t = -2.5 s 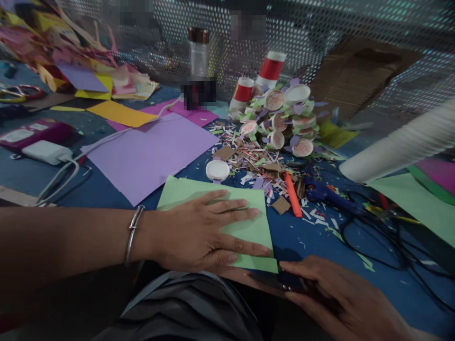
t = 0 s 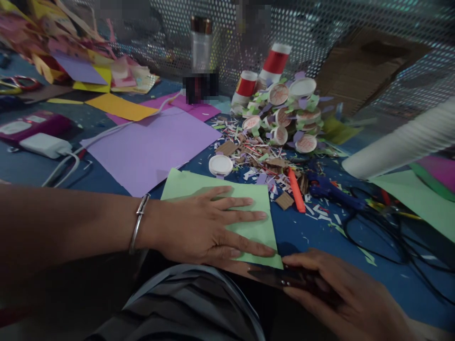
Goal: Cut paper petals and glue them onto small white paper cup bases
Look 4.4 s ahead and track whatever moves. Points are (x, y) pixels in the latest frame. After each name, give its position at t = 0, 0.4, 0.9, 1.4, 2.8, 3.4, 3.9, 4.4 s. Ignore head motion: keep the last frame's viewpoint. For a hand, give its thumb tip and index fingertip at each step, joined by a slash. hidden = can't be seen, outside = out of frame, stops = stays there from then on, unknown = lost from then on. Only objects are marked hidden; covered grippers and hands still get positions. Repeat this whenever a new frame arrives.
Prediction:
light green paper sheet: (220, 216) (219, 215) (216, 218) (215, 218) (261, 169) (249, 146) (265, 124) (280, 104)
small dark snip scissors: (293, 278) (293, 281) (288, 289) (283, 285) (372, 177) (313, 148) (326, 140) (339, 131)
left hand: (242, 264)/(271, 255) (242, 269)/(271, 257) (235, 264)/(268, 257) (234, 266)/(266, 259) (231, 154)/(226, 164) (246, 126)/(232, 134) unknown
right hand: (289, 283)/(283, 265) (290, 287)/(286, 269) (287, 299)/(283, 280) (282, 297)/(277, 277) (348, 189)/(344, 186) (302, 155)/(299, 158) unknown

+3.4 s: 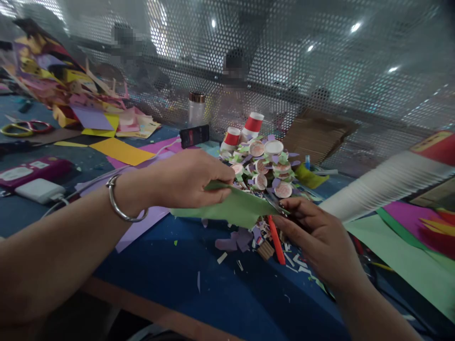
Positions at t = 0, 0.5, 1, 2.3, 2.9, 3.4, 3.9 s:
light green paper sheet: (227, 207) (240, 188) (252, 172) (256, 215) (214, 173) (204, 169) (211, 175)
small dark snip scissors: (281, 208) (290, 202) (299, 196) (289, 205) (276, 220) (255, 224) (257, 222)

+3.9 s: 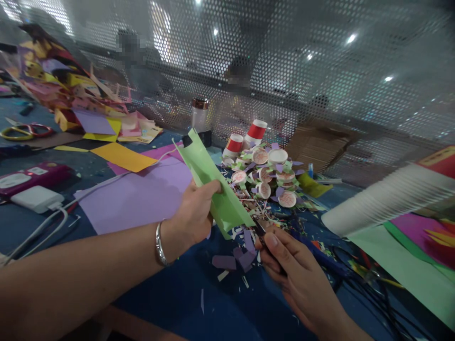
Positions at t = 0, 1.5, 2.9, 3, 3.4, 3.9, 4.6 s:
light green paper sheet: (215, 185) (217, 180) (221, 182) (219, 180) (218, 180) (224, 184) (226, 194)
small dark snip scissors: (264, 237) (264, 234) (266, 231) (268, 232) (277, 233) stops
left hand: (226, 190)/(222, 179) (230, 192)/(227, 185) (230, 184)/(225, 175) (227, 182)/(222, 173) (229, 180)/(218, 165) (233, 187)/(221, 171) (233, 202)/(226, 186)
right hand: (265, 230)/(259, 250) (266, 231)/(263, 250) (263, 232)/(261, 242) (262, 236)/(263, 239) (264, 234)/(271, 235) stops

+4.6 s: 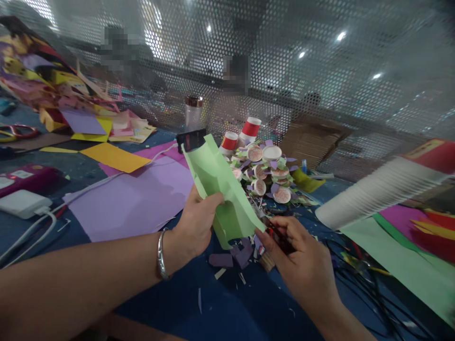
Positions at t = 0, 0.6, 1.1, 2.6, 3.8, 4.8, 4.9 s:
light green paper sheet: (222, 192) (177, 257) (170, 285) (164, 277) (162, 277) stops
small dark snip scissors: (274, 230) (248, 261) (238, 266) (237, 266) (235, 267) (223, 252) (223, 252)
left hand: (229, 199)/(222, 184) (166, 265)/(173, 261) outside/(175, 293) (189, 316)/(207, 263) (186, 314)/(203, 262) stops
right hand: (259, 230)/(266, 229) (236, 265)/(241, 259) (225, 275)/(229, 266) (234, 266)/(228, 260) (233, 268)/(227, 259) (222, 259)/(218, 249) (219, 258)/(218, 249)

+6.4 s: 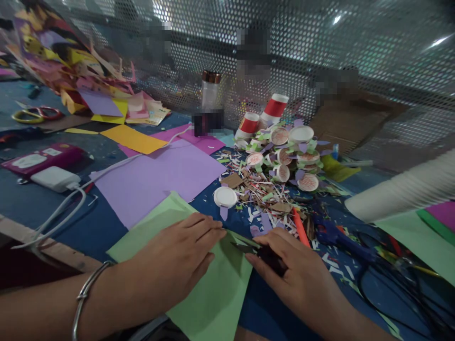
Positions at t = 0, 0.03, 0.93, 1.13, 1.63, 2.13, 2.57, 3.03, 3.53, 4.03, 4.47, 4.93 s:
light green paper sheet: (192, 270) (192, 270) (185, 261) (184, 260) (184, 258) (183, 258) (183, 257) (184, 253) (182, 255) (183, 254) (183, 262) (193, 277)
small dark snip scissors: (263, 253) (262, 252) (254, 247) (259, 251) (257, 250) (257, 250) (255, 248) (250, 243) (239, 236) (237, 232) (244, 249) (251, 248)
left hand: (215, 249)/(228, 236) (215, 249)/(228, 236) (202, 267)/(226, 254) (199, 263)/(231, 253) (205, 265)/(233, 256) (215, 272)/(232, 255) (204, 261)/(231, 248) (209, 260)/(235, 248) (206, 259)/(233, 246) (209, 261)/(236, 250) (209, 306)/(235, 266) (216, 326)/(254, 310)
right hand: (251, 252)/(253, 248) (250, 251)/(251, 247) (244, 248)/(244, 238) (245, 247)/(243, 236) (246, 245)/(239, 234) (247, 246)/(239, 233) (244, 244)/(241, 233) (243, 240)/(237, 231) (235, 233)/(230, 232) (236, 235)/(228, 222) (243, 247)/(231, 233) (263, 260)/(244, 243)

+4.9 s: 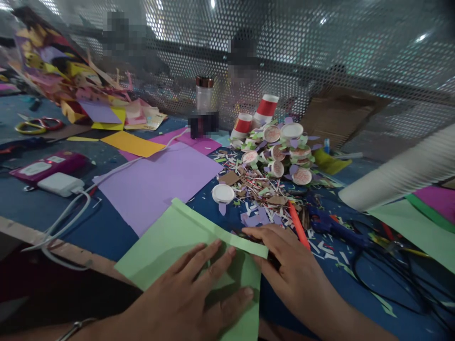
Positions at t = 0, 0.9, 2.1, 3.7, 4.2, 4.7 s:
light green paper sheet: (196, 270) (199, 278) (210, 272) (205, 276) (201, 284) (157, 224)
small dark snip scissors: (249, 239) (249, 244) (225, 229) (228, 224) (237, 241) (238, 232)
narrow light green paper strip: hidden hidden hidden hidden (221, 236) (239, 224)
left hand: (219, 314)/(254, 295) (220, 289)/(241, 267) (204, 256)/(213, 234) (193, 249)/(206, 233) (156, 268)/(162, 221) (148, 178)/(162, 142)
right hand: (261, 249)/(242, 235) (265, 257)/(243, 237) (236, 241)/(224, 229) (233, 230)/(225, 223) (236, 247)/(222, 249) (246, 238)/(234, 239)

